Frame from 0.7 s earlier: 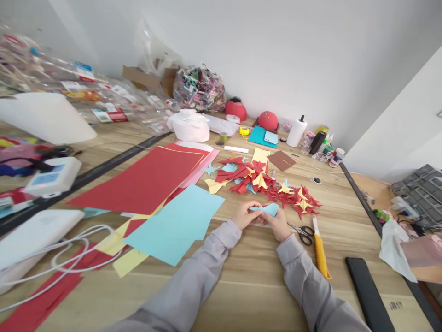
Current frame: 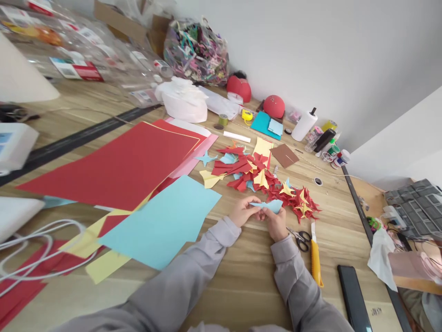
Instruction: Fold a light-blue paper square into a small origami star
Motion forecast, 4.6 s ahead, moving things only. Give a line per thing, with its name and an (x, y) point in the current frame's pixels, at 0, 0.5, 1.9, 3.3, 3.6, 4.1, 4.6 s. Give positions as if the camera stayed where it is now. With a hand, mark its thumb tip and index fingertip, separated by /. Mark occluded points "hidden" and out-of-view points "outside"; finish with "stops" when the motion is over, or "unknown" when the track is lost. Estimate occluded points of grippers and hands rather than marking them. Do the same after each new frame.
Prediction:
left hand: (265, 208)/(262, 205) (262, 204)/(259, 203) (260, 207)/(258, 205) (257, 204)/(257, 203) stops

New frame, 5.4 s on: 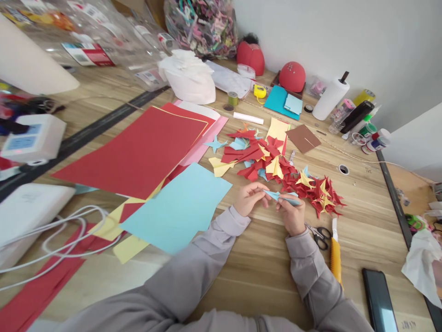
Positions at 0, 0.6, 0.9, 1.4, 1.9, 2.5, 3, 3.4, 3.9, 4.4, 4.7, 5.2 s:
left hand: (268, 192)/(268, 192) (269, 192)/(269, 191) (268, 192)/(268, 191) (268, 191)/(267, 192) (267, 192)/(268, 191) (273, 198)/(271, 196) (270, 197)/(268, 196) (274, 199)/(273, 197) stops

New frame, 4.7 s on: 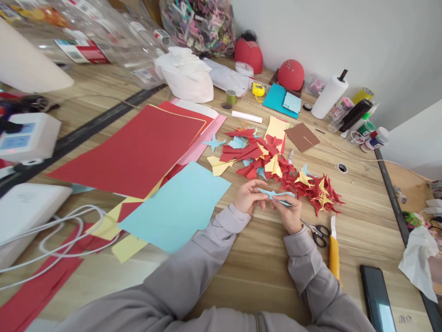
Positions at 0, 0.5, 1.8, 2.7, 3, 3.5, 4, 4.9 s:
folded light-blue paper: (277, 196) (276, 197) (268, 205) (268, 208) (269, 210) (269, 210) (271, 210) (274, 213)
left hand: (270, 196)/(267, 186) (273, 195)/(268, 187) (272, 195)/(266, 184) (275, 202)/(270, 192) (275, 205)/(272, 191) (276, 201)/(271, 192) (275, 197)/(271, 190) (269, 195)/(271, 190)
right hand: (272, 200)/(272, 199) (271, 202)/(271, 198) (268, 203)/(273, 190) (266, 207)/(272, 202) (265, 210)/(273, 204) (266, 208)/(273, 205) (267, 207)/(273, 204) (267, 208)/(270, 202)

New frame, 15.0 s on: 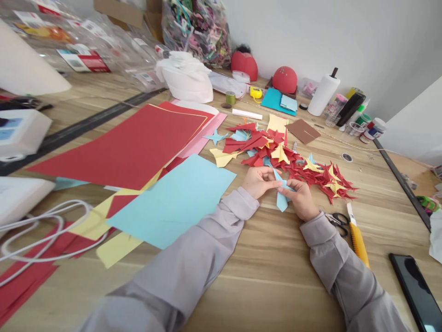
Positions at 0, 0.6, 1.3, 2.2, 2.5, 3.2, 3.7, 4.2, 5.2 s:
folded light-blue paper: (282, 192) (284, 192) (284, 191) (283, 193) (282, 192) (282, 193) (283, 192) (281, 188) (289, 178)
left hand: (287, 186)/(282, 175) (286, 183)/(282, 174) (285, 181)/(279, 168) (280, 172)/(276, 167) (277, 168)/(275, 164) (279, 170)/(275, 163) (279, 171)/(274, 165) (284, 177)/(278, 171) (286, 182)/(280, 173)
right hand: (277, 188)/(281, 190) (280, 187)/(281, 190) (280, 185)/(281, 188) (279, 186)/(280, 189) (278, 186)/(279, 190) (279, 186)/(280, 190) (279, 185)/(280, 190) (280, 185)/(278, 188) (288, 182)/(289, 180)

